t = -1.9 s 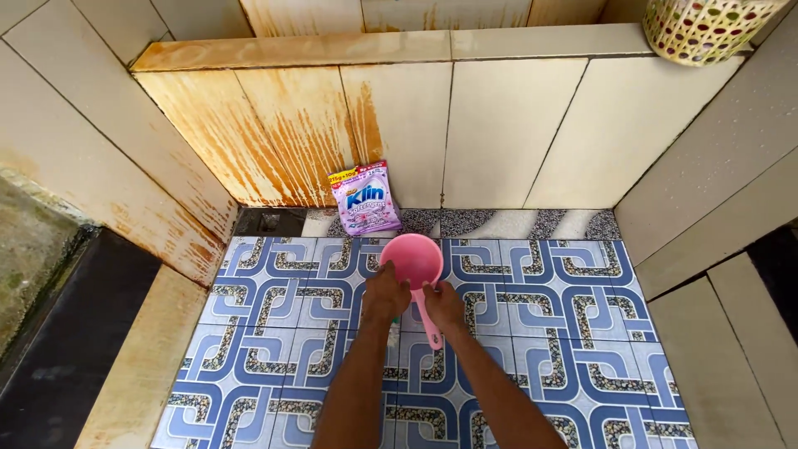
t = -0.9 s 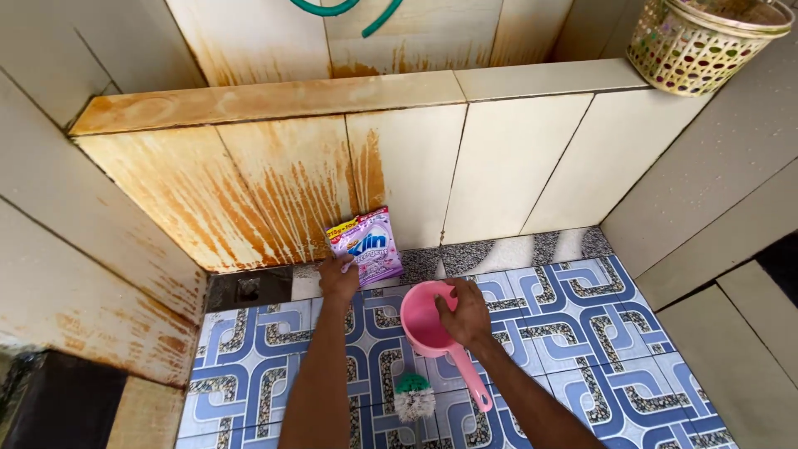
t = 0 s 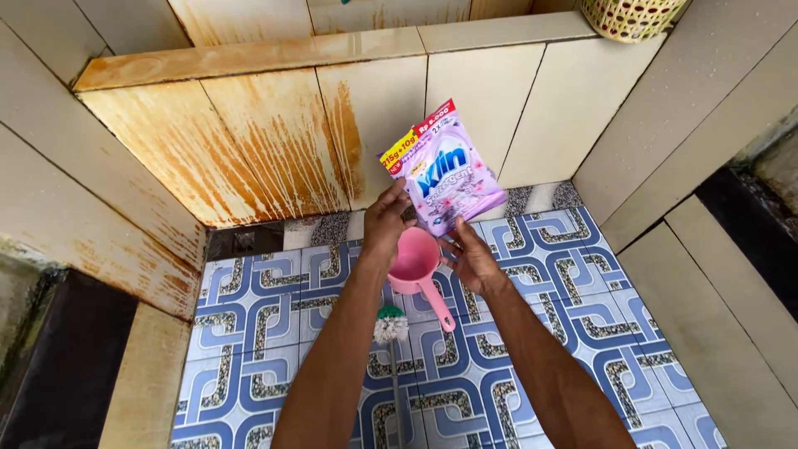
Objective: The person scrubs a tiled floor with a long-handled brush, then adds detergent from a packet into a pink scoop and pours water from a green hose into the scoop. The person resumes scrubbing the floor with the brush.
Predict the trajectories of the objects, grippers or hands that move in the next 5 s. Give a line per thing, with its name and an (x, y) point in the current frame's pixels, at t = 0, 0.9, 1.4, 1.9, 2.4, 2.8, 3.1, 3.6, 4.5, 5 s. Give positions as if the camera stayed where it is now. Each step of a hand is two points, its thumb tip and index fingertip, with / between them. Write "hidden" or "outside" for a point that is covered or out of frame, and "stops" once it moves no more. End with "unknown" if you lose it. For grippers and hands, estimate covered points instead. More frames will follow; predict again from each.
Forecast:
purple Klin detergent packet: (443, 172) (434, 217) (442, 217) (437, 232) (446, 232) (447, 235) (452, 221) (443, 231) (469, 217) (398, 204)
left hand: (408, 201)/(404, 179) (445, 273)/(429, 255) (438, 273)/(423, 255) (451, 275)/(431, 257) (453, 271)/(432, 253) (455, 270)/(436, 253) (455, 272)/(434, 254) (451, 270)/(434, 251) (438, 242)/(434, 238) (373, 233)/(371, 230)
right hand: (457, 214)/(450, 218) (467, 240)/(473, 235) (478, 240)/(480, 238) (474, 247)/(477, 247) (482, 252)/(483, 251) (483, 255)/(484, 254) (487, 250)/(488, 248) (478, 258)/(482, 258) (479, 261)/(480, 280) (437, 269)/(437, 270)

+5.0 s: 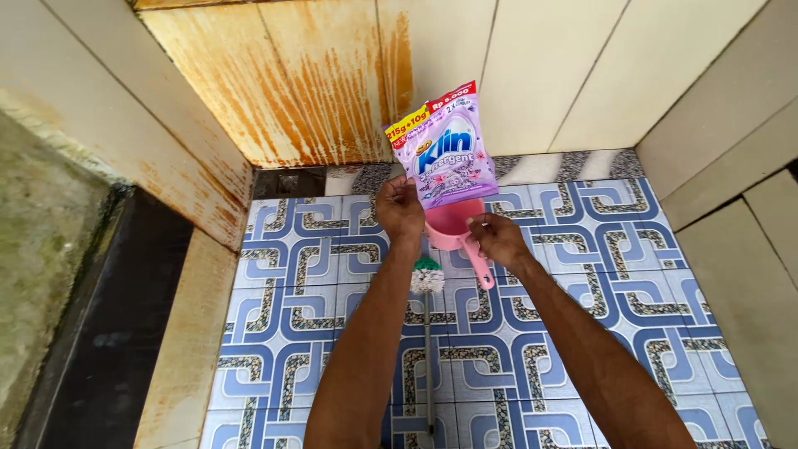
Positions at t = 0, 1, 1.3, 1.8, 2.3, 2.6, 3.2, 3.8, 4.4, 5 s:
pink plastic scoop: (454, 224) (454, 224) (454, 224) (438, 208) (430, 202) (382, 195) (347, 190) stops
purple Klin detergent packet: (443, 150) (245, 261) (221, 258) (221, 258) (221, 258) (221, 258) (221, 258) (221, 258) hidden hidden
left hand: (410, 180)/(408, 177) (239, 285)/(217, 279) (306, 232)/(286, 219) (398, 215)/(380, 204) (404, 242)/(378, 234) (376, 239)/(352, 231) (356, 238)/(331, 229) (401, 168)/(379, 136) outside unknown
right hand: (471, 224)/(470, 226) (287, 272)/(290, 239) (348, 228)/(355, 197) (455, 214)/(472, 196) (436, 252)/(443, 225) (405, 242)/(407, 215) (401, 223)/(415, 198) (434, 153)/(462, 111) outside unknown

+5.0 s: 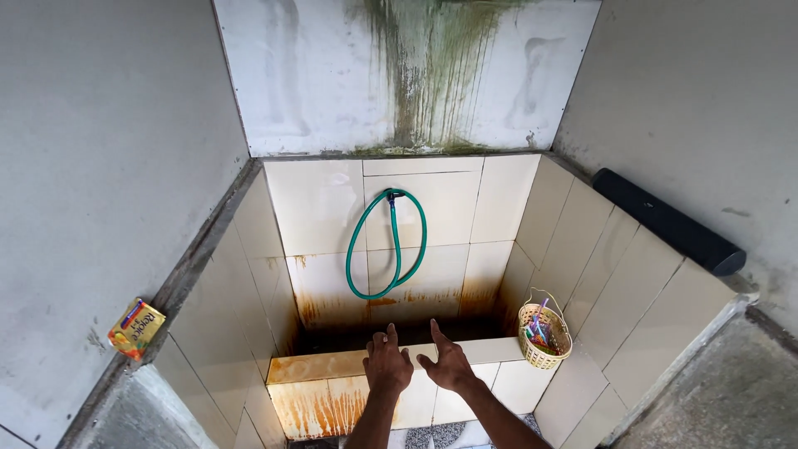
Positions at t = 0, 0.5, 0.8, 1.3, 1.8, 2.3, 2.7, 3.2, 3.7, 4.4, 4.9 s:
green hose: (391, 249) (391, 249) (391, 249) (391, 249) (391, 249) (391, 249) (391, 249) (391, 249) (391, 249) (401, 284) (397, 270)
left hand: (406, 351)/(390, 325) (399, 333)/(382, 308) (397, 343)/(383, 320) (421, 298)/(402, 275) (452, 283)/(431, 270) (438, 262)/(416, 254) (410, 237)/(394, 232) (399, 220)/(387, 216) (392, 212)/(384, 207) (386, 221)/(385, 219) (380, 223)/(381, 220)
right hand: (417, 357)/(434, 319) (415, 367)/(430, 321) (417, 376)/(428, 330) (425, 347)/(433, 304) (464, 293)/(467, 265) (454, 266)/(455, 245) (433, 242)/(436, 228) (415, 220)/(419, 213) (414, 213)/(411, 205) (415, 219)/(410, 214) (424, 194)/(424, 209)

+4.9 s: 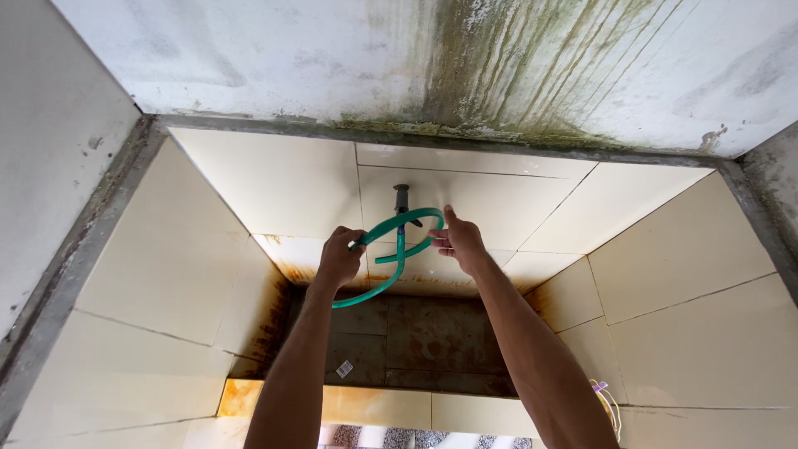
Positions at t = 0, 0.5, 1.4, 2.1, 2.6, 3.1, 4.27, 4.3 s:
green hose: (395, 249) (419, 305) (449, 423) outside outside outside stops
left hand: (364, 247)/(367, 237) (400, 349)/(402, 332) outside outside outside outside stops
right hand: (447, 209)/(442, 223) (461, 253)/(461, 262) outside outside outside outside outside outside

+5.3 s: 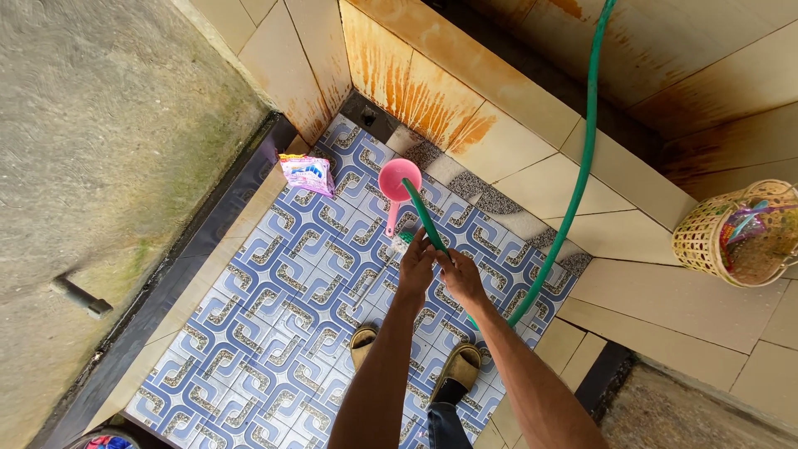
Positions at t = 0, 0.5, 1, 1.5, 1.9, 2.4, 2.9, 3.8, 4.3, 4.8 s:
left hand: (432, 250)/(423, 229) (430, 243)/(429, 235) (431, 268)/(430, 262) (462, 282)/(462, 275) (469, 294)/(470, 287) (480, 320)/(481, 313) (476, 323)/(478, 317) (436, 265)/(437, 260) (443, 257)/(438, 240) (450, 263)/(441, 241)
right hand: (436, 251)/(433, 263) (446, 250)/(435, 269) (431, 216)/(428, 219) (431, 208)/(432, 214) (437, 203)/(435, 210) (439, 224)/(437, 232) (449, 225)/(445, 234) (432, 225)/(429, 236) (438, 222)/(434, 236) (441, 222)/(437, 237)

